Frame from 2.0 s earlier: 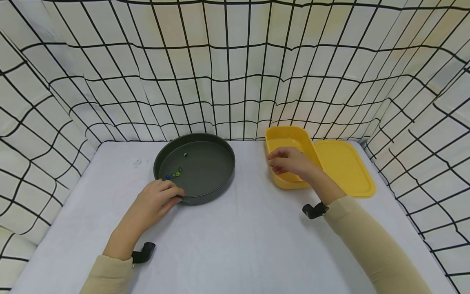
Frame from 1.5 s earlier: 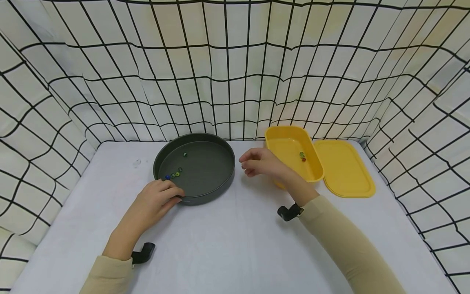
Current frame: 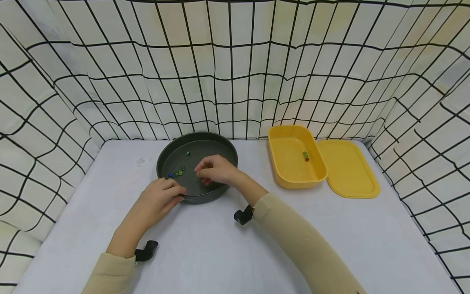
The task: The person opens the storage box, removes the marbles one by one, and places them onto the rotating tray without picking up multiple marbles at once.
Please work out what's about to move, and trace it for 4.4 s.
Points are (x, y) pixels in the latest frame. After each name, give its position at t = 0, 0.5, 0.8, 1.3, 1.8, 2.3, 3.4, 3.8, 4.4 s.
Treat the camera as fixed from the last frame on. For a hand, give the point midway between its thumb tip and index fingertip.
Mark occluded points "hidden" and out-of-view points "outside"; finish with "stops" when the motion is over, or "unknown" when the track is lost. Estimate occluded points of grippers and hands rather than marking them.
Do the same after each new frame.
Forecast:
right hand: (189, 173) (189, 180) (190, 183) (191, 184) (190, 181) (207, 171) (283, 155) (290, 158) (288, 162)

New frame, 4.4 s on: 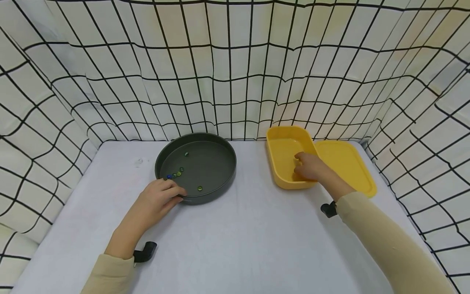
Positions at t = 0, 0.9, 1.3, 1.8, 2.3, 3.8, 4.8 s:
red glass marble: hidden hidden hidden (272, 163) (258, 160) (206, 170) (199, 170)
right hand: (286, 162) (278, 158) (272, 155) (263, 154) (249, 156) (199, 166) (192, 165)

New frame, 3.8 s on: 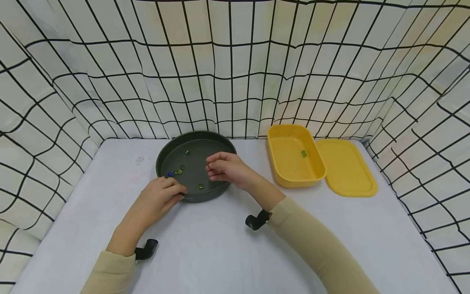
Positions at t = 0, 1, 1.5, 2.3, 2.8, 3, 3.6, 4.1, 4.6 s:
red glass marble: (207, 168) (200, 168) hidden hidden hidden (175, 173) stops
right hand: (200, 164) (193, 163) (191, 170) (192, 168) (218, 158) (233, 156) (266, 152) (284, 153) (291, 150)

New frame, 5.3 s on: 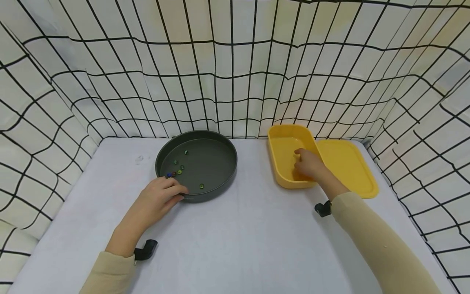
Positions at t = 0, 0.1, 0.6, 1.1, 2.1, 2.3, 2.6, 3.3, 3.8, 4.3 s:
green glass marble: hidden hidden hidden hidden (258, 158) (250, 161) (236, 161) (211, 167) hidden hidden
right hand: (286, 158) (284, 162) (277, 167) (273, 163) (248, 153) (241, 155) (227, 157) (201, 164) (195, 171) (195, 178)

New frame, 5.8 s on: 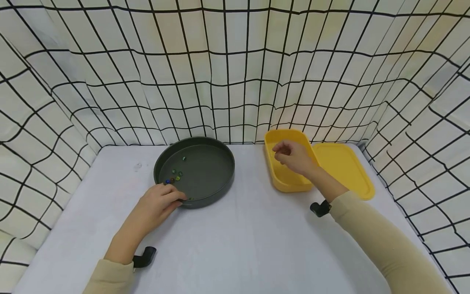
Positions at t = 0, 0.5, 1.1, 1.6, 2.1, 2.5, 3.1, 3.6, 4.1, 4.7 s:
green glass marble: hidden hidden hidden hidden hidden hidden hidden (260, 166) (241, 168) (219, 170)
right hand: (265, 154) (282, 156) (285, 156) (283, 159) (285, 167) (285, 173) (268, 167) (250, 163) (231, 164) (211, 169)

